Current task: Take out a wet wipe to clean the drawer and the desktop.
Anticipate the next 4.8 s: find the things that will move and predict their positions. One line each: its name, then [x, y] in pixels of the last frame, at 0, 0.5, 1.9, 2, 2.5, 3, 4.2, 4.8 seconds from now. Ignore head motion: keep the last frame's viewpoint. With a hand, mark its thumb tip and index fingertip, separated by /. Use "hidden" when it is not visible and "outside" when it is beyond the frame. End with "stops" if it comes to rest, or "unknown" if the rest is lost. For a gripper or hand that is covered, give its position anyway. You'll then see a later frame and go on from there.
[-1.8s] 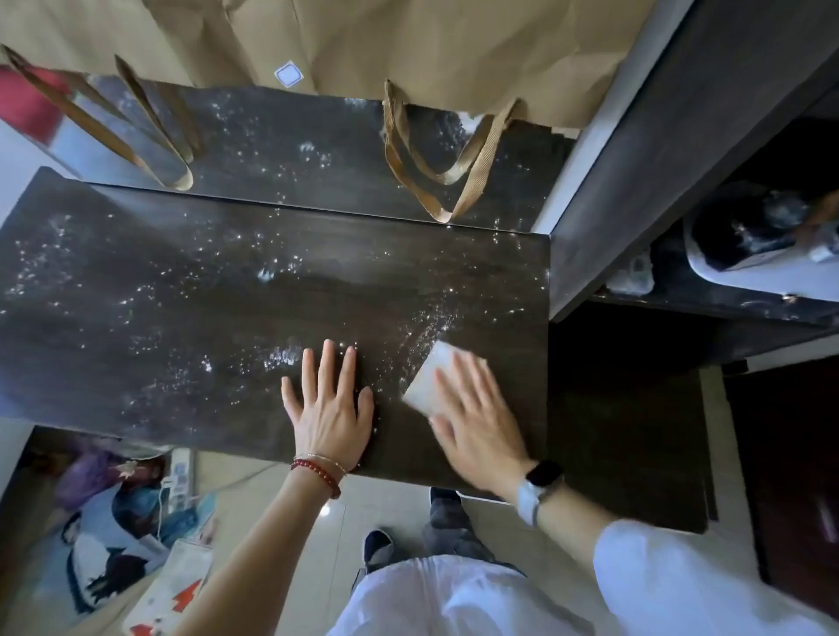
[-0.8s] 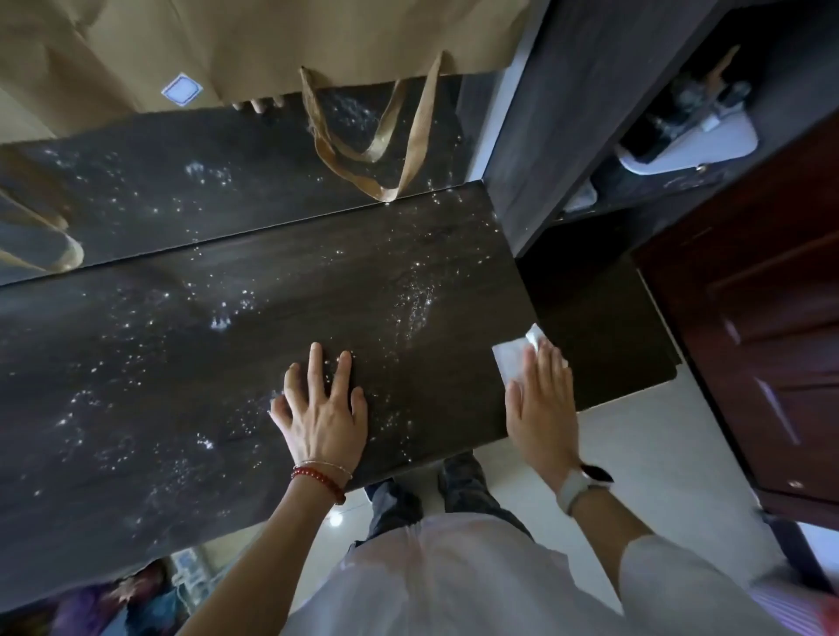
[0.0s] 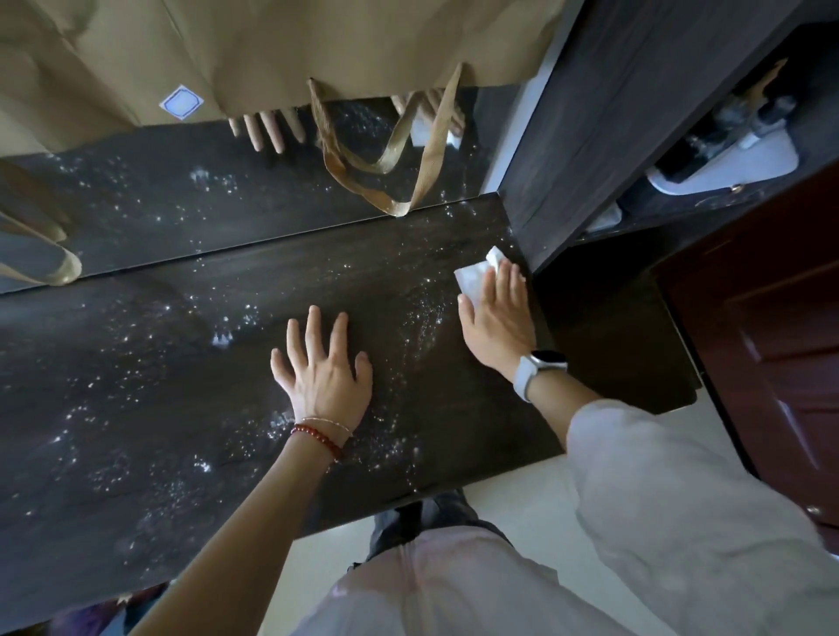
white wet wipe: [482, 277] [427, 224] [452, 222] [468, 220] [449, 242] [448, 259] [204, 523] [176, 497]
left hand: [359, 351]/[339, 312] [358, 341]/[335, 303] [359, 340]/[335, 304] [359, 340]/[335, 303] [357, 340]/[336, 305] [336, 339]/[330, 308] [142, 555]/[129, 511] [127, 561]/[116, 512]
right hand: [464, 299]/[494, 269] [411, 243]/[435, 210] [452, 236]/[460, 208] [460, 238]/[474, 211] [440, 270]/[450, 234] [446, 286]/[450, 249] [194, 571]/[205, 511] [170, 540]/[181, 481]

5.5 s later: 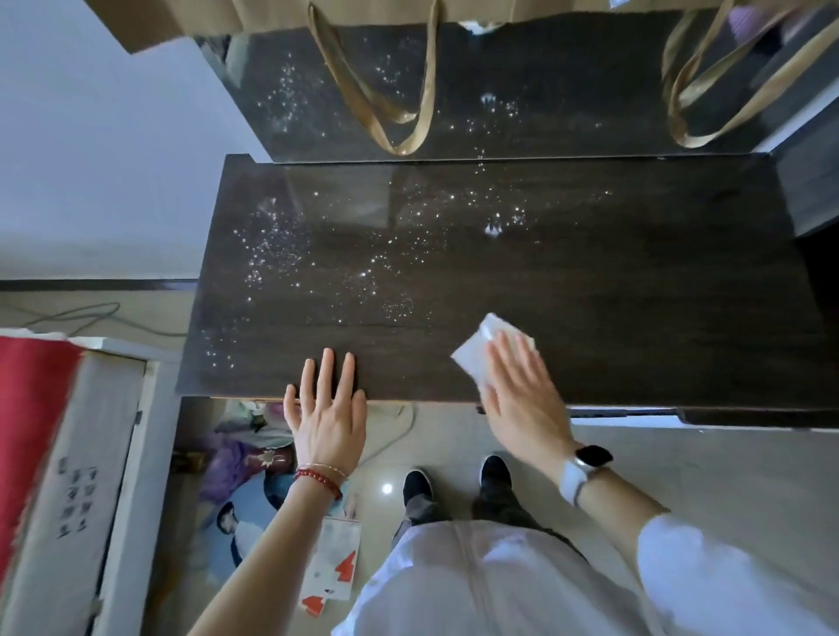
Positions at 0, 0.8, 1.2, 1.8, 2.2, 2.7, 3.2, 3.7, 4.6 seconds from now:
white wet wipe: [489, 349] [194, 359] [439, 329] [288, 316] [291, 250] [225, 297] [296, 348] [192, 383] [432, 368]
left hand: [355, 390]/[346, 355] [158, 403]/[156, 368] [199, 382]/[188, 347] [201, 375]/[182, 336] [192, 372]/[188, 338] [158, 361]/[174, 343] [189, 356]/[186, 325] [139, 376]/[157, 352] [268, 389]/[265, 351]
right hand: [487, 377]/[491, 337] [182, 390]/[192, 349] [416, 348]/[449, 326] [281, 342]/[298, 309] [274, 272]/[295, 242] [222, 320]/[226, 289] [294, 382]/[295, 347] [195, 412]/[192, 380] [431, 415]/[432, 360]

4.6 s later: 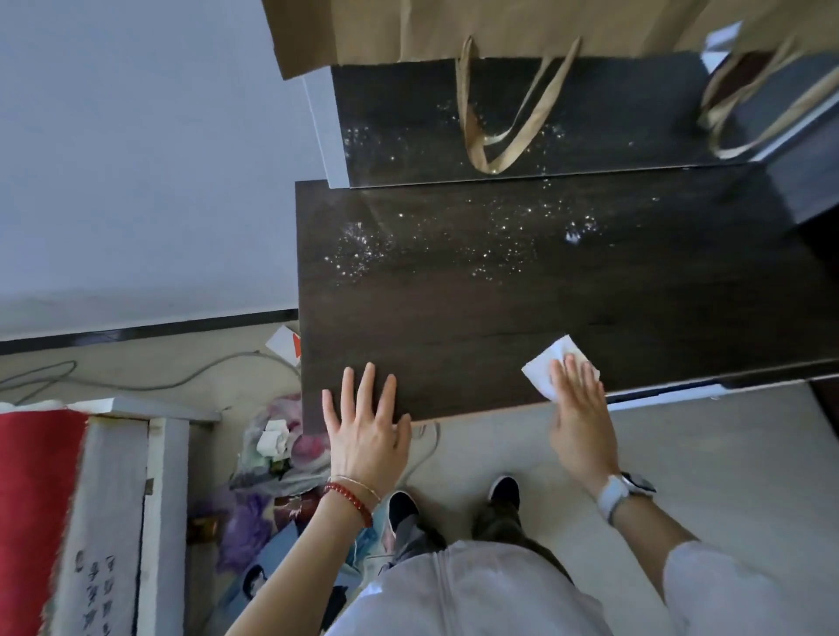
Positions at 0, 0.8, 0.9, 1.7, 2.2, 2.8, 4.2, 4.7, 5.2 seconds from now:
white wet wipe: [557, 367] [618, 315] [627, 307] [711, 201] [627, 189] [587, 194] [582, 239] [491, 253] [431, 273]
left hand: [403, 413]/[388, 375] [632, 348]/[622, 309] [652, 337]/[640, 297] [720, 222]/[730, 194] [643, 203]/[639, 177] [603, 208]/[602, 182] [605, 262]/[602, 231] [508, 274]/[506, 236] [453, 295]/[452, 261]
right hand: [566, 411]/[556, 360] [679, 311]/[681, 286] [689, 315]/[691, 287] [713, 285]/[720, 254] [717, 282]/[722, 253] [721, 280]/[724, 253] [676, 288]/[674, 262] [617, 289]/[612, 260] [522, 297]/[520, 269]

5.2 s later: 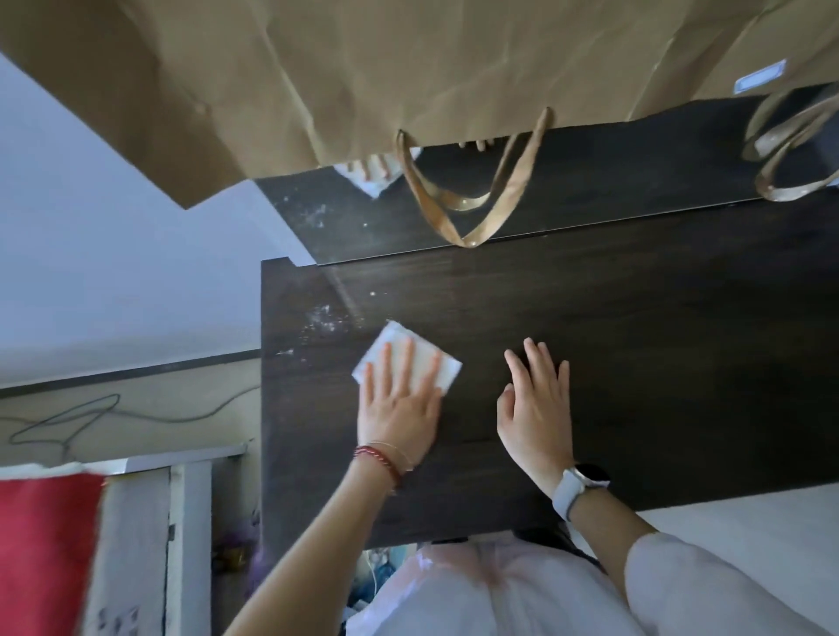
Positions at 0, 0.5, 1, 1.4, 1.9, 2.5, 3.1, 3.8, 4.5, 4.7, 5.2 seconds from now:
white wet wipe: [406, 363] [285, 306] [324, 329] [415, 285] [304, 289] [386, 374] [345, 450] [336, 486] [274, 472] [328, 489] [603, 369]
left hand: [431, 388]/[431, 347] [310, 319]/[305, 286] [346, 348]/[348, 314] [437, 302]/[435, 263] [329, 295]/[316, 264] [400, 413]/[416, 380] [360, 489]/[374, 444] [286, 490]/[296, 452] [216, 496]/[239, 476] [237, 484]/[239, 466] [442, 385]/[427, 348]
right hand: [513, 389]/[511, 353] [491, 385]/[501, 352] [492, 383]/[502, 352] [493, 383]/[501, 353] [492, 379]/[501, 353] [496, 379]/[501, 351] [495, 384]/[500, 351] [344, 509]/[329, 467] [266, 533]/[241, 494] [337, 534]/[300, 504] [571, 396]/[572, 358]

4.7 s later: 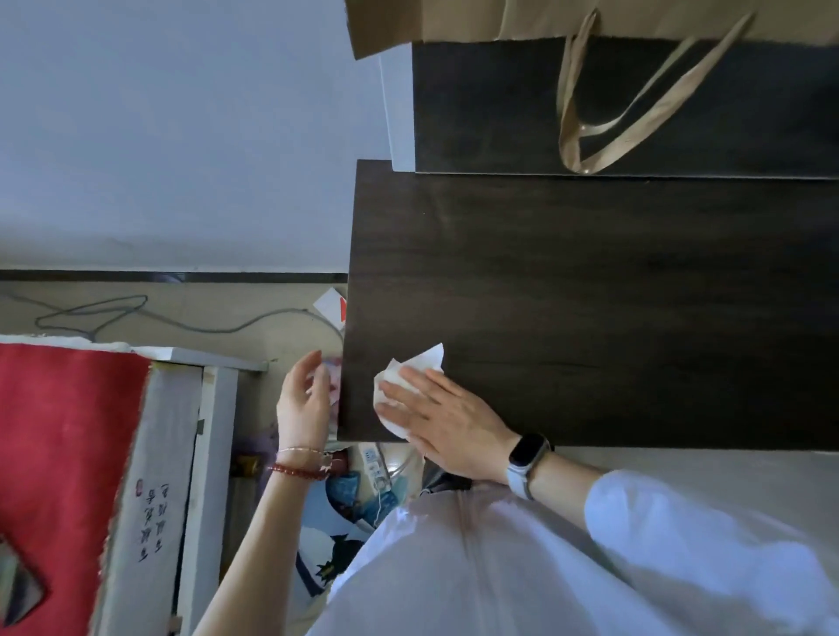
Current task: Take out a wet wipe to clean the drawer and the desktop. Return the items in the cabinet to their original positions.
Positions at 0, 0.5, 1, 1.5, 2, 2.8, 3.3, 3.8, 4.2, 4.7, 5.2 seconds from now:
white wet wipe: [406, 384] [686, 318] [708, 199] [504, 197] [375, 338] [438, 402] [707, 433] outside outside outside outside
left hand: [321, 366]/[319, 353] [528, 308]/[516, 271] [537, 294]/[522, 276] [388, 321]/[369, 298] [329, 363]/[348, 353] [361, 385]/[336, 359] [560, 426]/[542, 378] [777, 446]/[776, 392] outside outside outside
right hand: [412, 426]/[380, 394] [648, 339]/[655, 304] [677, 203]/[698, 177] [486, 225]/[479, 188] [389, 371]/[353, 348] [451, 442]/[414, 412] [689, 464]/[674, 418] outside outside outside outside

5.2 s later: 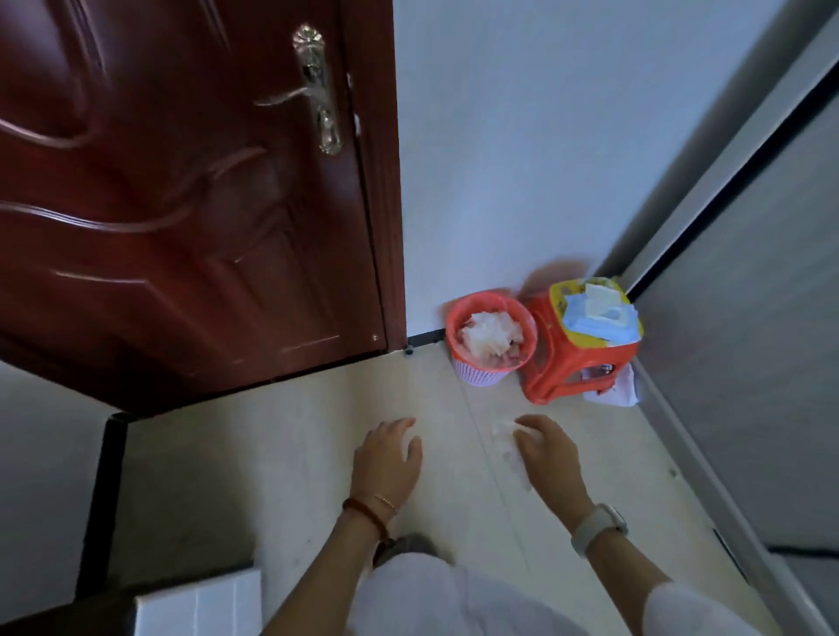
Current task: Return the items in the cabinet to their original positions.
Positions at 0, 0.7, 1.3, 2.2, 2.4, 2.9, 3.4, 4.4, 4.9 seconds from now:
white wet wipe: [513, 447] [501, 250] hidden hidden hidden hidden hidden hidden hidden
left hand: [413, 432]/[411, 413] [445, 248]/[445, 240] [317, 403]/[293, 406] outside outside outside outside outside outside
right hand: [521, 439]/[517, 428] [506, 252]/[506, 245] [355, 314]/[348, 322] outside outside outside outside outside outside

